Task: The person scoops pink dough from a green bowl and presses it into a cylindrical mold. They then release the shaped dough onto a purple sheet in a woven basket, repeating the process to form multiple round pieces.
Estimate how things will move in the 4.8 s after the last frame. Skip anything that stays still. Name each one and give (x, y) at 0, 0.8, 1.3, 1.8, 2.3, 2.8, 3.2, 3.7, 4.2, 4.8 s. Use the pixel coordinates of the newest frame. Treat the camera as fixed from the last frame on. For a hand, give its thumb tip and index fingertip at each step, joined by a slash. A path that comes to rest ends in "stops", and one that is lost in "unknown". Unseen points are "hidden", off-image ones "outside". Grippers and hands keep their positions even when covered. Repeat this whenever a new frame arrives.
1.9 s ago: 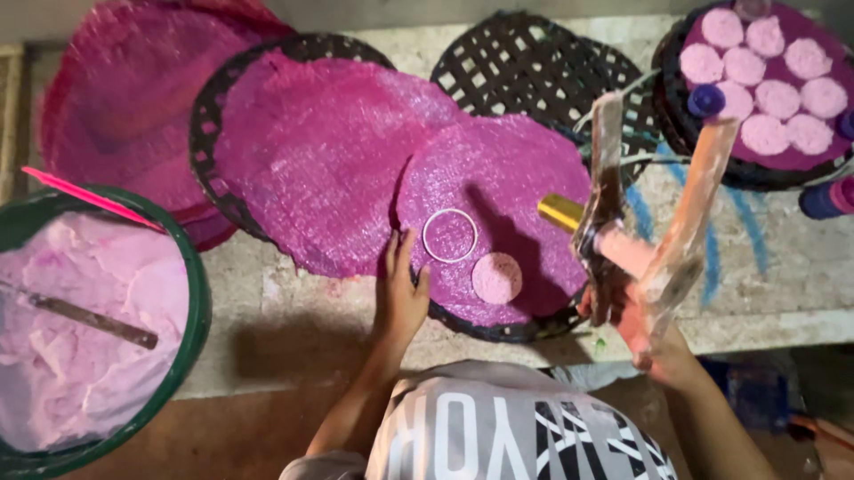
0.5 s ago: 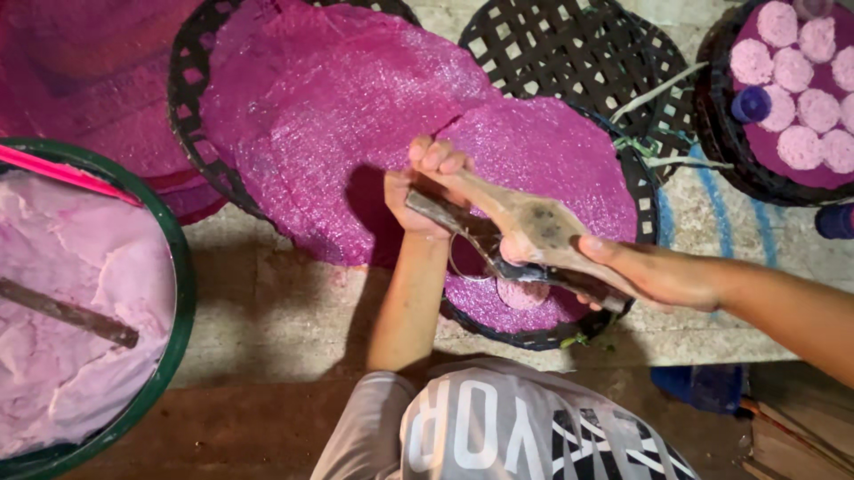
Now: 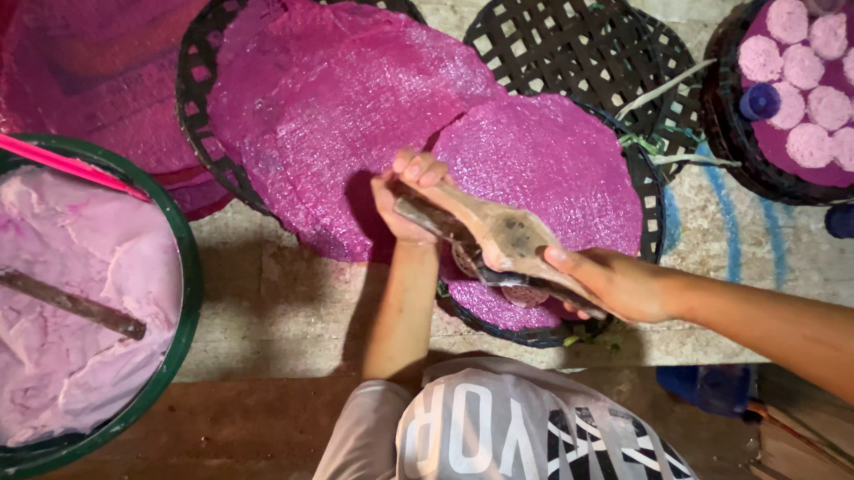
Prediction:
wooden press mold with brass cylinder: (483, 259) (476, 251) (478, 226) (582, 231) (606, 209) (474, 191) (484, 189) (463, 194) (477, 180) (610, 168)
wooden press plunger with white piston: (511, 237) (516, 234) (515, 219) (660, 245) (666, 218) (502, 164) (514, 166) (487, 174) (503, 155) (655, 158)
white plastic ring: (474, 256) (474, 256) (474, 256) (487, 255) (482, 196) stops
left hand: (380, 176)/(398, 171) (391, 159)/(412, 159) (390, 140)/(416, 143) (480, 290)/(485, 211) (497, 202)/(470, 121) (350, 101)/(395, 113) (378, 113)/(409, 125) (352, 106)/(388, 124) (369, 88)/(402, 104) (514, 211)/(470, 153)
right hand: (553, 248)/(577, 309) (550, 248)/(561, 298) (551, 239)/(556, 271) (698, 313)/(606, 265) (696, 270)/(608, 264) (544, 169)/(552, 216) (548, 172)/(566, 207) (525, 179)/(535, 210) (543, 161)/(550, 187) (699, 225)/(623, 230)

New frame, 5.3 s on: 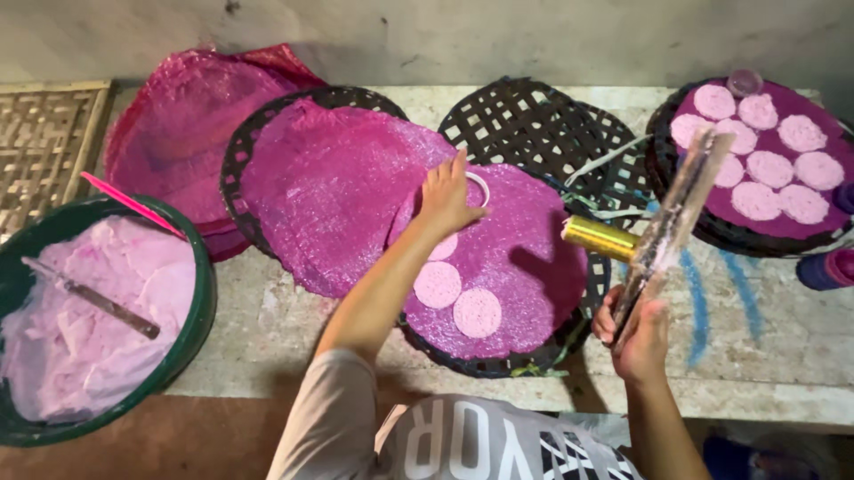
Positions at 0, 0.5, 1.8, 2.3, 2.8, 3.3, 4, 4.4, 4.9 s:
wooden press mold with brass cylinder: (638, 253) (526, 439) (87, 396) (67, 389) outside outside outside outside outside
wooden press plunger with white piston: (667, 237) (600, 470) (44, 349) (114, 307) outside outside outside outside outside
flat wooden dough stick: (104, 304) (104, 304) (104, 304) (104, 304) (91, 270) (78, 235) (50, 322) (49, 280) (98, 291)
left hand: (492, 222)/(468, 149) (541, 461)/(551, 436) (98, 434)/(133, 391) (86, 422)/(102, 374) outside outside outside outside outside
right hand: (665, 305)/(608, 303) outside/(629, 415) (85, 320)/(33, 318) (70, 350)/outside outside (38, 254)/(40, 244) (1, 344)/outside outside outside

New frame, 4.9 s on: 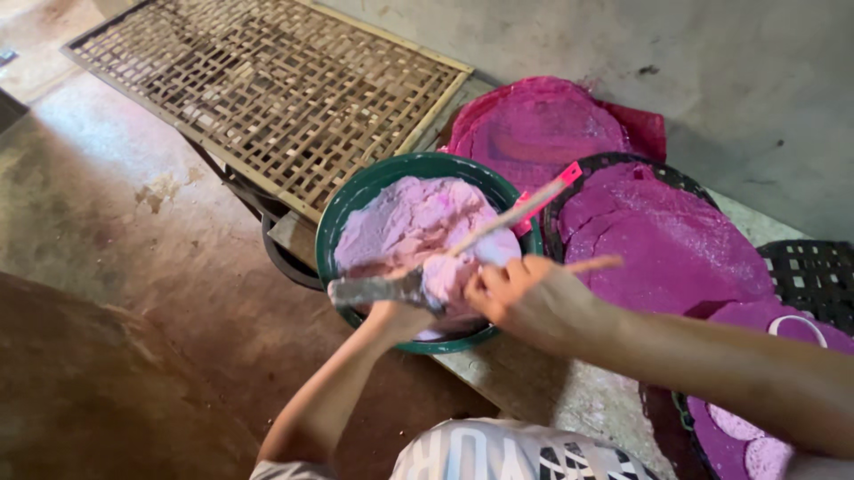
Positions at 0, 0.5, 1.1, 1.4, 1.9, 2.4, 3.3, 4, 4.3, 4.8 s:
wooden press mold with brass cylinder: (427, 287) (432, 292) (405, 268) (427, 278) (423, 275) (409, 282) (382, 239) (376, 218) (389, 238) (624, 388)
wooden press plunger with white piston: (474, 237) (473, 243) (438, 204) (485, 215) (478, 212) (460, 207) (393, 167) (383, 147) (417, 148) (789, 452)
flat wooden dough stick: (547, 272) (551, 291) (594, 282) (586, 259) (569, 271) (636, 253) (475, 305) (473, 280) (490, 227) (482, 217)
left hand: (452, 288)/(454, 257) (453, 262)/(436, 233) (434, 271)/(427, 215) (455, 271)/(455, 219) (452, 277)/(451, 227) (425, 265)/(417, 220) (397, 222)/(362, 181) (401, 224)/(378, 192) (426, 260)/(425, 240) (644, 426)/(657, 389)
right hand: (503, 289)/(491, 273) (507, 302)/(495, 279) (562, 294)/(545, 277) (549, 286)/(533, 267) (541, 297)/(535, 284) (588, 274)/(562, 262) (498, 309)/(482, 279) (501, 296)/(490, 268) (518, 250)/(524, 204) (793, 478)/(798, 418)

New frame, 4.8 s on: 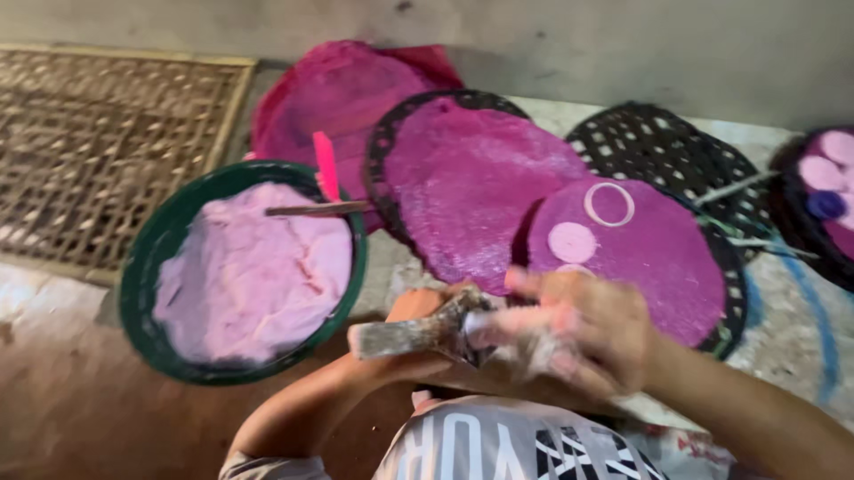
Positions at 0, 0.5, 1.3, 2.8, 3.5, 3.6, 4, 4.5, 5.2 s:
wooden press mold with brass cylinder: (456, 329) (609, 311) (787, 299) (620, 261) (589, 254) (594, 257) (584, 234) (596, 241) (631, 233)
wooden press plunger with white piston: (540, 333) (678, 331) (845, 347) (672, 249) (612, 235) (620, 239) (614, 231) (629, 233) (687, 250)
woven basket tray lined with purple sheet: (630, 264) (630, 264) (611, 288) (628, 288) stops
left hand: (482, 354)/(482, 316) (642, 338)/(643, 311) (536, 287)/(536, 280) (570, 194)/(591, 174) (519, 189)/(536, 184) (528, 191)/(545, 187) (533, 166)/(549, 167) (544, 176)/(563, 173) (573, 266)/(581, 221)
right hand: (553, 353)/(535, 303) (720, 389)/(704, 294) (734, 396)/(736, 347) (710, 277)/(660, 317) (643, 253)/(657, 309) (652, 253)/(667, 308) (639, 253)/(643, 288) (656, 255)/(656, 298) (725, 286)/(661, 277)

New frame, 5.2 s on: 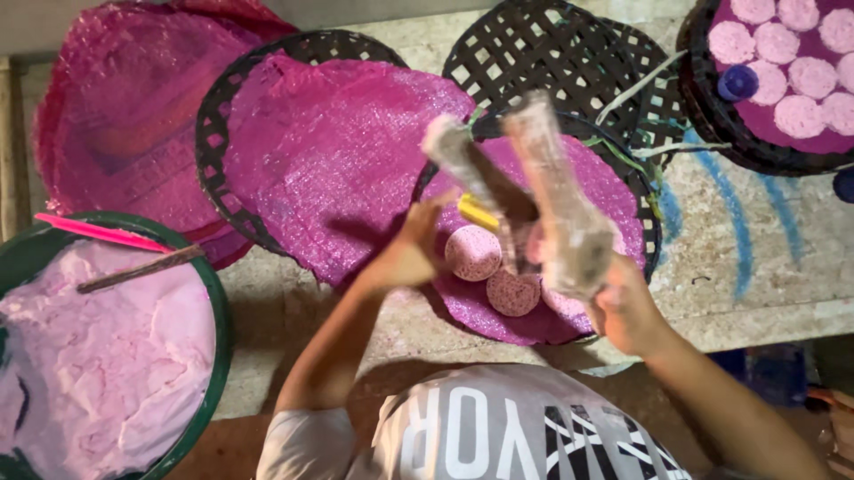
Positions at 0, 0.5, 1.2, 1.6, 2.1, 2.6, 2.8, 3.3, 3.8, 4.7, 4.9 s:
wooden press mold with brass cylinder: (510, 220) (602, 218) (454, 184) (465, 184) (451, 187) (463, 164) (467, 161) (539, 148) (685, 248) outside (509, 471)
wooden press plunger with white piston: (574, 233) (654, 233) (475, 155) (487, 160) (468, 163) (487, 147) (493, 150) (563, 141) (718, 251) outside outside
white plastic ring: (472, 252) (466, 192) (468, 198) (468, 198) (468, 198) (468, 198) (468, 198) (468, 198) (479, 180) (501, 142) (501, 142)
left hand: (458, 258)/(460, 195) (473, 226)/(454, 144) (333, 113)/(371, 120) (362, 124)/(389, 134) (340, 114)/(371, 128) (362, 99)/(390, 112) (371, 99)/(405, 104) (447, 197)/(419, 159) (504, 218)/(464, 149) outside outside/(502, 452)
right hand: (612, 294)/(553, 259) (677, 290)/(601, 269) (514, 164)/(534, 205) (513, 163)/(544, 195) (497, 170)/(509, 196) (517, 159)/(532, 181) (527, 157)/(532, 176) (596, 176)/(575, 205) (718, 293)/(662, 295) outside outside

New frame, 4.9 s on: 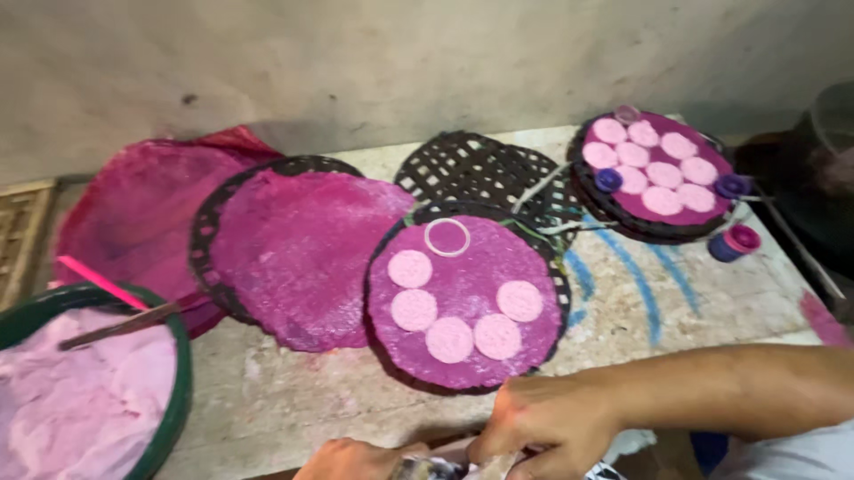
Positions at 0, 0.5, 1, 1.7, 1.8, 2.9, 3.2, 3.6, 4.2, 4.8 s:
wooden press mold with brass cylinder: (434, 468) (150, 461) outside outside outside outside outside outside outside outside
wooden press plunger with white piston: (491, 461) (134, 394) outside outside outside outside outside outside outside outside
flat wooden dough stick: (120, 327) (120, 327) (92, 317) (82, 348) (66, 364) (82, 423) (99, 351) (99, 354) (104, 355) (0, 430)
left hand: (406, 476)/(430, 453) (128, 451)/(135, 435) outside outside outside outside outside outside outside outside
right hand: outside/(521, 464) (172, 323)/(139, 331) (77, 326)/(68, 310) (21, 369)/(18, 364) (14, 388)/(6, 378) (48, 437)/(6, 430) (68, 370)/(36, 365) (40, 390)/(39, 382) outside (28, 466)/outside

